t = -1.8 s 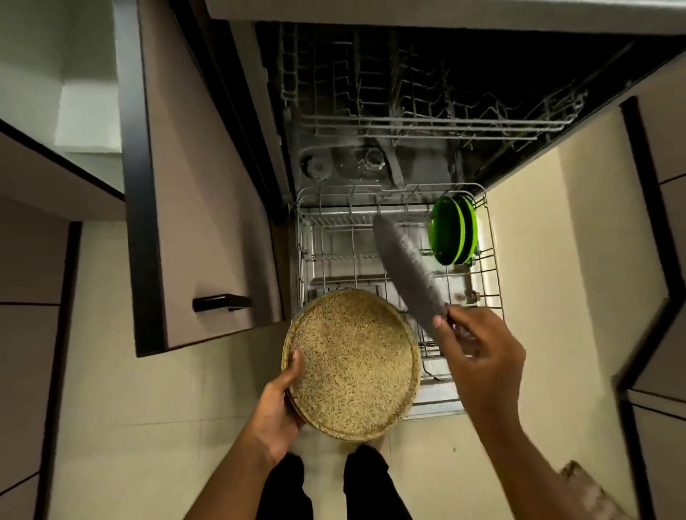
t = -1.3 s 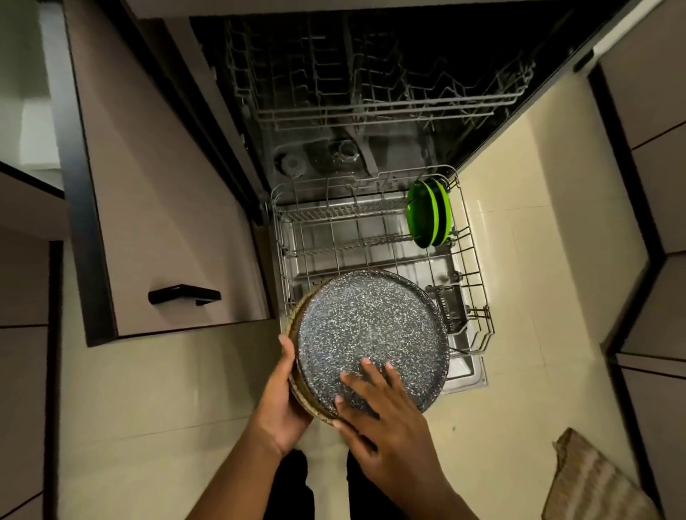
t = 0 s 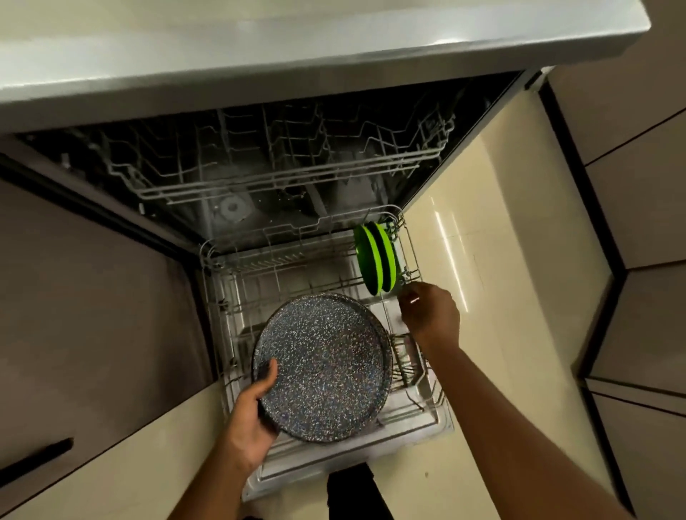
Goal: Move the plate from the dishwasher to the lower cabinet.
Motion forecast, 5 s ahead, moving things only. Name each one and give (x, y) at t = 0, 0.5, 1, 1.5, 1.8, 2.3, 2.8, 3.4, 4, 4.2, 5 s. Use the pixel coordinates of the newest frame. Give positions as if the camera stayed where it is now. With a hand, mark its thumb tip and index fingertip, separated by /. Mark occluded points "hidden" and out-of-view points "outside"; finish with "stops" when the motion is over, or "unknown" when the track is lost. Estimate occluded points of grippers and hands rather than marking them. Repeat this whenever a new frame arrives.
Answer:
gray speckled plate: (323, 368) (338, 329) (338, 329) (320, 406) (320, 426) (310, 411) (317, 403) (284, 489) outside outside hidden
green leaf-pattern plate: (386, 256) (386, 252) (416, 258) (354, 339) (325, 349) (312, 341) (319, 332) (230, 404) hidden hidden hidden
green leaf-pattern plate: (369, 259) (369, 259) (369, 259) (369, 259) (369, 259) (369, 258) (400, 258) (317, 381) (223, 506) outside hidden
left hand: (280, 366)/(293, 364) (303, 327)/(305, 329) (305, 327)/(308, 329) (295, 345)/(312, 344) (269, 366)/(292, 361) (256, 361)/(275, 354) (265, 351)/(283, 345) (228, 410)/(260, 403) outside outside unknown
right hand: (407, 300)/(400, 292) (386, 261)/(392, 262) (443, 264)/(437, 261) (403, 345)/(396, 335) (375, 344)/(385, 345) (370, 272)/(384, 268) (422, 267)/(426, 251) (372, 403)/(370, 381) outside unknown

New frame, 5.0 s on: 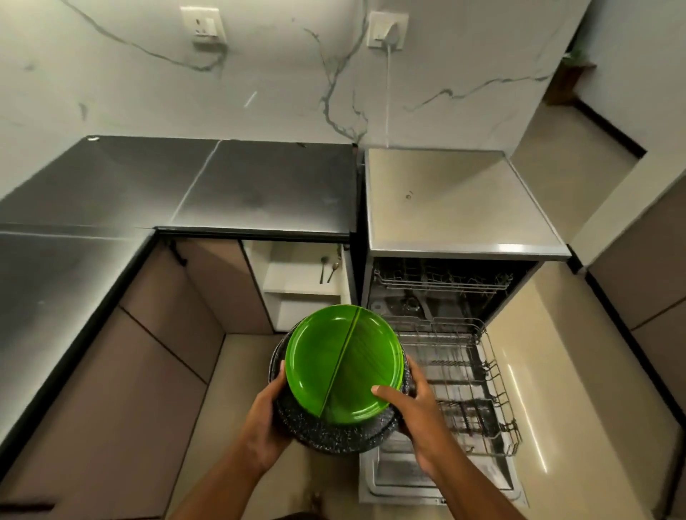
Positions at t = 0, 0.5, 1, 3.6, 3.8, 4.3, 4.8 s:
gray speckled plate: (337, 434) (223, 400) (196, 376) (283, 296) (284, 296) (280, 294) (279, 293)
green leaf-pattern plate: (344, 363) (238, 340) (217, 324) hidden hidden (280, 273) (279, 268)
left hand: (291, 368)/(313, 370) (178, 334)/(204, 334) (166, 320)/(185, 323) (268, 292)/(273, 294) (273, 293)/(278, 298) (266, 292)/(275, 298) (261, 286)/(274, 294)
right hand: (372, 391)/(403, 351) (245, 371)/(286, 339) (224, 348)/(271, 324) (305, 288)/(309, 289) (300, 290)/(305, 295) (290, 302)/(298, 299) (284, 306)/(289, 296)

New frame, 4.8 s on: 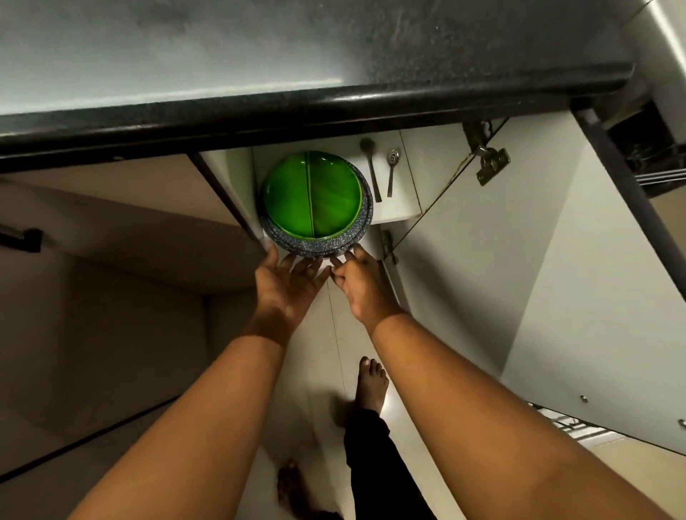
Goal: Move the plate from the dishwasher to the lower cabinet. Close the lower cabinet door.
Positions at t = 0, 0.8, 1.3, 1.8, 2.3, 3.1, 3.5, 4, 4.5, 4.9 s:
gray speckled plate: (316, 246) (311, 194) (312, 193) (312, 193) (312, 193) (312, 193) (312, 193) hidden hidden hidden
green leaf-pattern plate: (312, 195) (309, 160) (309, 161) (309, 161) (309, 161) (309, 161) hidden hidden hidden hidden
brown cabinet door with black handle: (547, 273) (547, 273) (547, 273) (547, 273) (522, 298) (415, 241) (395, 213) (388, 207) (383, 211) (357, 213)
left hand: (277, 243)/(304, 247) (281, 204)/(298, 212) (288, 267)/(300, 268) outside outside (338, 493)/(361, 445) (223, 319)/(258, 292) (189, 203)/(161, 168) (205, 181)/(215, 157) (327, 228)/(336, 215)
right hand: (342, 276)/(339, 249) (341, 215)/(333, 208) (350, 295)/(352, 265) outside outside (401, 451)/(374, 376) (283, 295)/(285, 261) (191, 212)/(202, 153) (235, 211)/(243, 147) (412, 240)/(392, 224)

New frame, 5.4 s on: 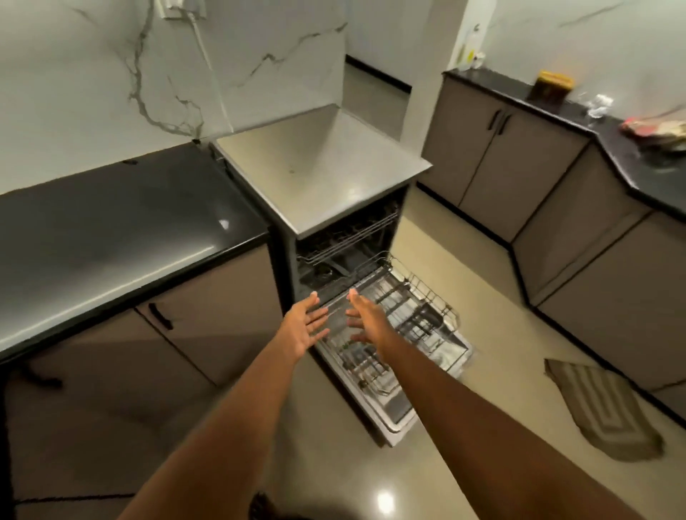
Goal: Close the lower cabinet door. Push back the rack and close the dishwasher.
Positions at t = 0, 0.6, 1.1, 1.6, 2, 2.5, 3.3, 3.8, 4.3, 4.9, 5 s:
wire dishwasher rack with cutlery basket: (388, 322) (388, 322) (388, 322) (388, 322) (388, 322) (388, 322) (353, 278) (340, 265) (344, 271) stops
left hand: (319, 295)/(324, 302) (456, 335)/(449, 339) (456, 319)/(450, 325) (434, 302)/(432, 310) (429, 334)/(431, 343) (407, 361)/(416, 375) (359, 311)/(357, 311) (345, 287)/(336, 283) (361, 310)/(360, 308) (437, 388)/(437, 395) (441, 396)/(443, 403)
right hand: (350, 290)/(348, 299) (504, 319)/(496, 325) (506, 297)/(499, 308) (482, 284)/(479, 291) (463, 307)/(464, 317) (438, 325)/(440, 339) (389, 284)/(383, 286) (368, 269)/(363, 264) (395, 295)/(389, 296) (463, 353)/(462, 362) (470, 353)/(471, 362)

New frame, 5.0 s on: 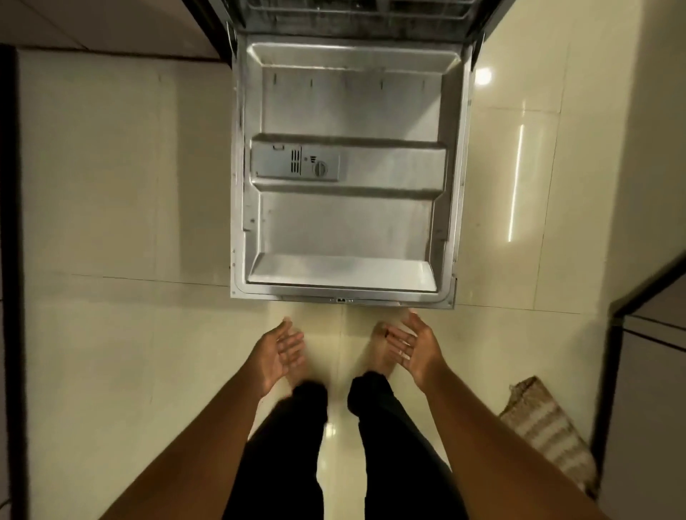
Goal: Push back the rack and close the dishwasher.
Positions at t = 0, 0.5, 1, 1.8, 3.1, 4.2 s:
stainless steel dishwasher door: (347, 174) (344, 206) (342, 195) outside outside outside
left hand: (291, 323)/(296, 326) (263, 292)/(285, 299) (239, 296)/(253, 296) (270, 95)/outside unknown
right hand: (406, 314)/(393, 325) (418, 300)/(393, 297) (451, 306)/(417, 310) (586, 18)/outside unknown

